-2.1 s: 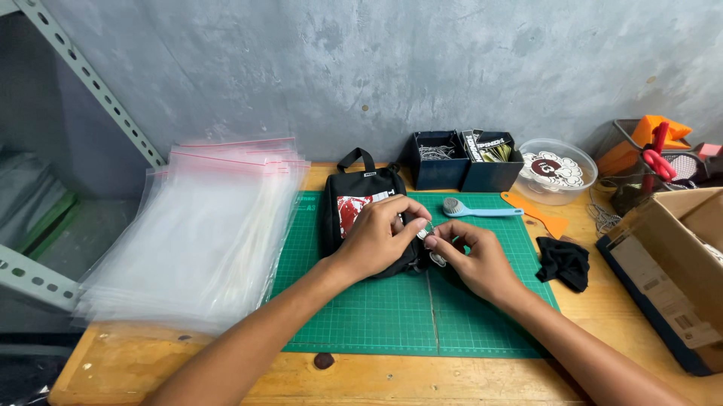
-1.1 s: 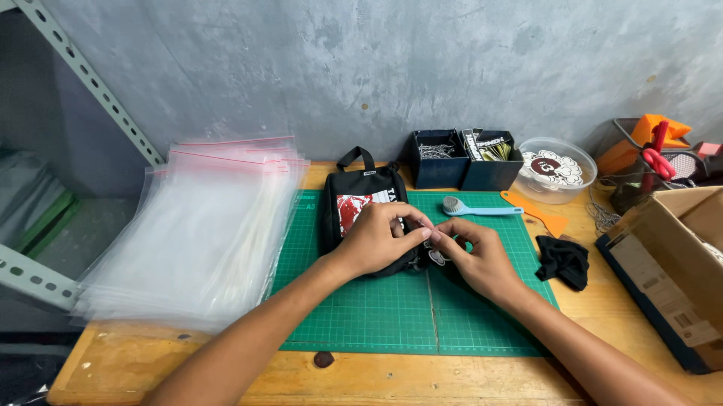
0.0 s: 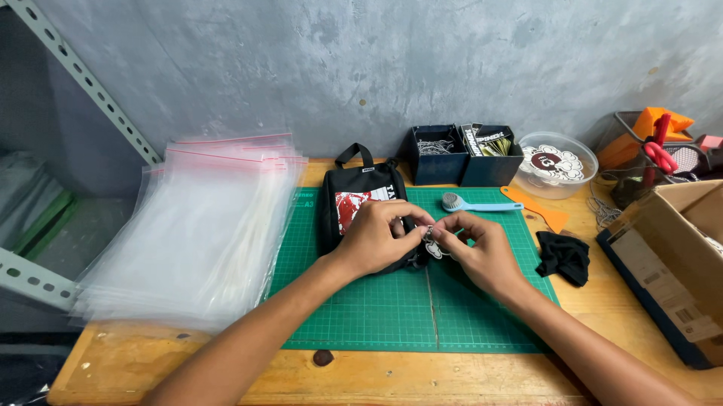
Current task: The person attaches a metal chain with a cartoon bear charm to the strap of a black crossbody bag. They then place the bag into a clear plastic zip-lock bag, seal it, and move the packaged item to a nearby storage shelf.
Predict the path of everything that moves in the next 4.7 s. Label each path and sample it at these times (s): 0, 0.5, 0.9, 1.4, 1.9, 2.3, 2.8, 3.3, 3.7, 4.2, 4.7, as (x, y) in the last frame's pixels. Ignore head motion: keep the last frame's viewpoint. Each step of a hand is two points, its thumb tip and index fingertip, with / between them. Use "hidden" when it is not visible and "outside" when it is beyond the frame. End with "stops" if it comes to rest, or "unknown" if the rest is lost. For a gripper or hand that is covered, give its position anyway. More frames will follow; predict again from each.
black printed pouch bag: (363, 214) (362, 215) (363, 215) (363, 215) (363, 214) (365, 215) (371, 218) (366, 218) (368, 217) (389, 251) (407, 258)
cartoon skull-and-bones hang tag: (434, 247) (434, 247) (436, 248) (438, 251) (439, 252) (445, 249) (453, 256) (419, 235) (399, 254) (440, 235) hidden
left hand: (420, 231)/(431, 222) (421, 233)/(428, 225) (421, 230)/(422, 232) (423, 219)/(422, 216) (429, 241)/(432, 223) (423, 226)/(421, 227) (370, 207)/(385, 186) (346, 187)/(341, 171) (335, 183)/(335, 170) (338, 226)/(328, 228) (216, 261)/(205, 271)
right hand: (436, 231)/(435, 232) (433, 233)/(434, 236) (434, 235)/(435, 238) (427, 241)/(427, 241) (426, 242)/(431, 243) (431, 238)/(429, 235) (455, 242)/(444, 231) (433, 239)/(435, 224) (417, 265)/(420, 241) (445, 249)/(446, 229) (335, 223)/(336, 222)

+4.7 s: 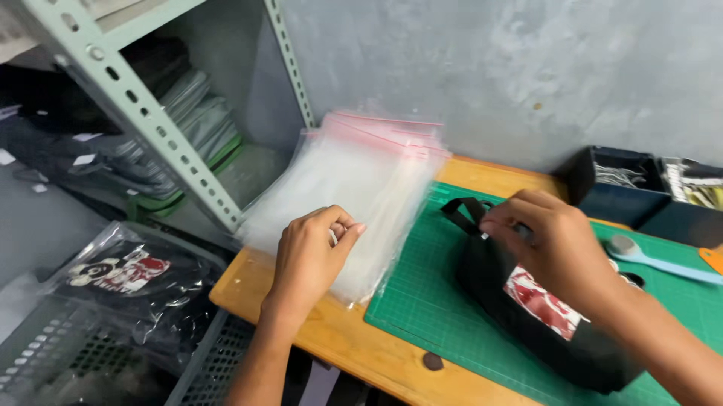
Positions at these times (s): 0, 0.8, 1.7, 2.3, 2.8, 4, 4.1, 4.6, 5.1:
black printed pouch bag: (548, 299) (548, 299) (548, 299) (548, 299) (548, 299) (548, 299) (548, 299) (550, 292) (529, 286)
cartoon skull-and-bones hang tag: hidden hidden (716, 313) (716, 313) (716, 313) (716, 313) (716, 313) (654, 303) outside
clear zip-lock bag: (345, 203) (324, 200) (391, 209) (484, 209) (493, 210) (471, 171) (468, 166) (474, 156) (490, 156)
left hand: (361, 230)/(350, 235) (303, 221)/(308, 221) (479, 212)/(476, 203) (504, 252)/(508, 222) (491, 214)/(496, 204) (446, 187)/(460, 182) (423, 173)/(445, 158) (463, 195)/(449, 154) (465, 196)/(480, 164)
right hand: (487, 228)/(487, 227) (330, 220)/(329, 214) (494, 209)/(499, 204) (513, 238)/(528, 230) (516, 217)/(520, 219) (501, 179)/(513, 151) (511, 185)/(539, 161) (501, 239)/(506, 232) (494, 210)/(488, 210)

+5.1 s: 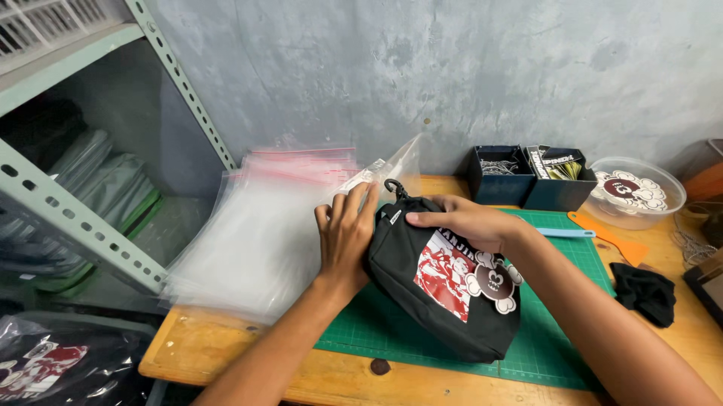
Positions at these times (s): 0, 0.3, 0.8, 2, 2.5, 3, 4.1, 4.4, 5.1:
black printed pouch bag: (445, 277) (450, 275) (455, 276) (466, 262) (461, 257) (444, 240) (431, 233) (419, 229) (422, 239)
cartoon skull-and-bones hang tag: (494, 282) (507, 282) (514, 290) (527, 275) (516, 276) (493, 261) (462, 238) (454, 240) (458, 260)
clear zip-lock bag: (386, 173) (382, 173) (380, 186) (378, 198) (400, 202) (403, 186) (401, 189) (395, 192) (399, 183)
left hand: (374, 211)/(379, 182) (379, 224)/(376, 189) (385, 227)/(390, 219) (389, 251)/(412, 222) (478, 331)/(423, 235) (445, 305)/(412, 234) (435, 298)/(408, 228) (433, 293)/(404, 222) (426, 271)/(384, 223)
right hand: (399, 218)/(399, 219) (405, 216)/(409, 223) (421, 215)/(417, 221) (432, 210)/(441, 208) (432, 206)/(455, 197) (501, 257)/(472, 205) (489, 281)/(467, 195) (470, 269)/(451, 219) (468, 293)/(443, 221)

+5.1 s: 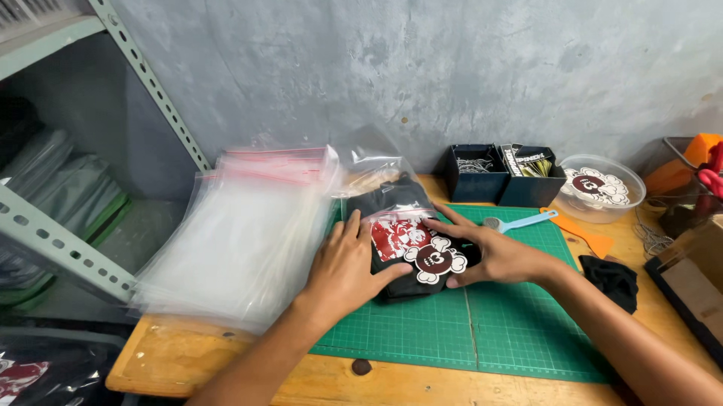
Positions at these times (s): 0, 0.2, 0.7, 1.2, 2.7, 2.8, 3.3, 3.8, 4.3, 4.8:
black printed pouch bag: (401, 238) (399, 235) (403, 219) (398, 210) (405, 210) (404, 210) (397, 213) (382, 226) (375, 234) (372, 234)
cartoon skull-and-bones hang tag: (435, 259) (433, 258) (434, 227) (425, 217) (424, 212) (423, 212) (428, 219) (420, 232) stops
clear zip-lock bag: (378, 183) (377, 183) (383, 188) (384, 186) (393, 190) (392, 190) (393, 208) (393, 231) (388, 241) (387, 243)
left hand: (406, 270)/(364, 223) (391, 255)/(362, 224) (400, 271)/(385, 232) (391, 251)/(382, 222) (391, 244)/(385, 220) (390, 242)/(385, 219) (399, 255)/(401, 243) (438, 286)/(430, 291) (428, 328)/(455, 296) (465, 321)/(462, 281)
right hand: (448, 291)/(422, 220) (445, 289)/(429, 218) (442, 255)/(443, 211) (448, 246)/(440, 199) (469, 236)/(464, 222) (462, 237)/(461, 218) (447, 245)/(458, 202) (442, 260)/(450, 202) (447, 251)/(446, 217) (469, 258)/(446, 225)

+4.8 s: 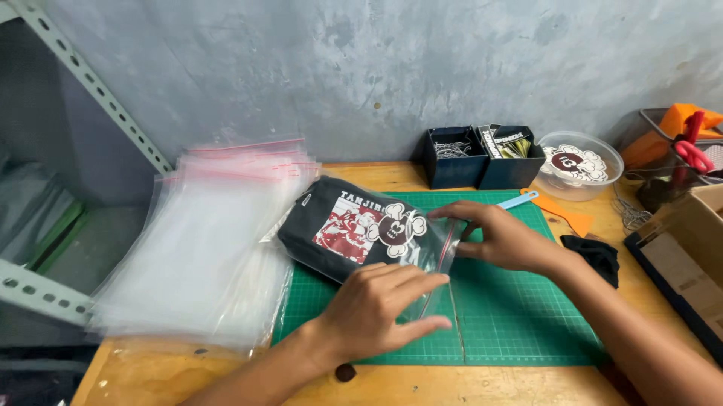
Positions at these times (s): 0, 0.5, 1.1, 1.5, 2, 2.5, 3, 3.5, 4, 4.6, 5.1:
small black-and-white sticker: hidden hidden hidden hidden (517, 121) (503, 230) (430, 265) (387, 257) stops
left hand: (450, 324)/(445, 280) (488, 142)/(476, 149) (494, 144)/(490, 154) (519, 149)/(499, 148) (508, 148)/(502, 169) (476, 240)/(438, 249) (432, 296)/(421, 306) (436, 299)/(418, 313) (435, 298)/(419, 305) (410, 287)/(410, 308) (430, 291)/(415, 312)
right hand: (451, 250)/(427, 217) (507, 142)/(511, 141) (521, 147)/(522, 153) (522, 126)/(525, 131) (509, 127)/(507, 144) (486, 226)/(487, 230) (441, 262)/(437, 258) (423, 260)/(432, 280) (415, 278)/(389, 280) (452, 281)/(456, 300) (430, 285)/(457, 303)

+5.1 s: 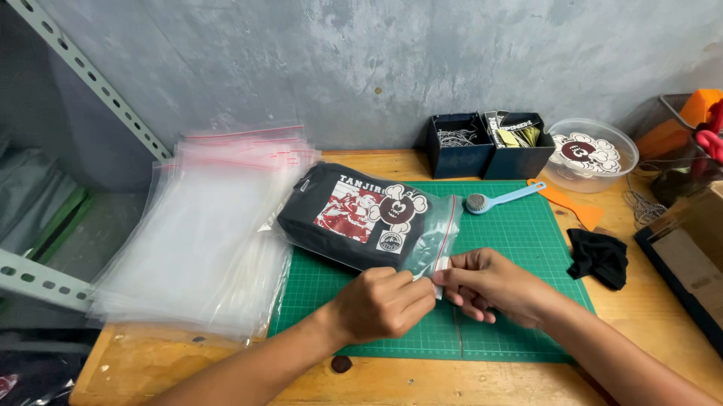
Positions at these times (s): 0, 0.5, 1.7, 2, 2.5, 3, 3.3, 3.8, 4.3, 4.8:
black printed pouch bag: (350, 218) (350, 218) (350, 218) (370, 250) stops
cartoon skull-and-bones hang tag: (396, 209) (396, 209) (396, 209) (392, 233) (390, 237) (390, 233) (391, 234) (392, 233) (409, 239) (410, 236)
clear zip-lock bag: (369, 226) (373, 231) (382, 257) (382, 256) (379, 258) (378, 258) (378, 259) (378, 257) (381, 256) (383, 254)
small black-and-white sticker: (391, 241) (391, 241) (391, 241) hidden hidden hidden hidden hidden (407, 276) (411, 273)
left hand: (428, 284)/(412, 305) (433, 295)/(413, 319) (405, 249)/(392, 206) (373, 237)/(370, 193) (372, 246)/(369, 207) (383, 256)/(365, 212) (384, 253)/(368, 211) (387, 258)/(369, 206) (365, 238)/(357, 205) (366, 239)/(354, 207)
right hand: (429, 277)/(456, 295) (434, 270)/(460, 290) (442, 228)/(438, 199) (379, 266)/(380, 217) (376, 269)/(380, 227) (379, 265)/(379, 228) (377, 266)/(379, 225) (380, 266)/(380, 221) (454, 208)/(464, 234) (460, 218)/(466, 235)

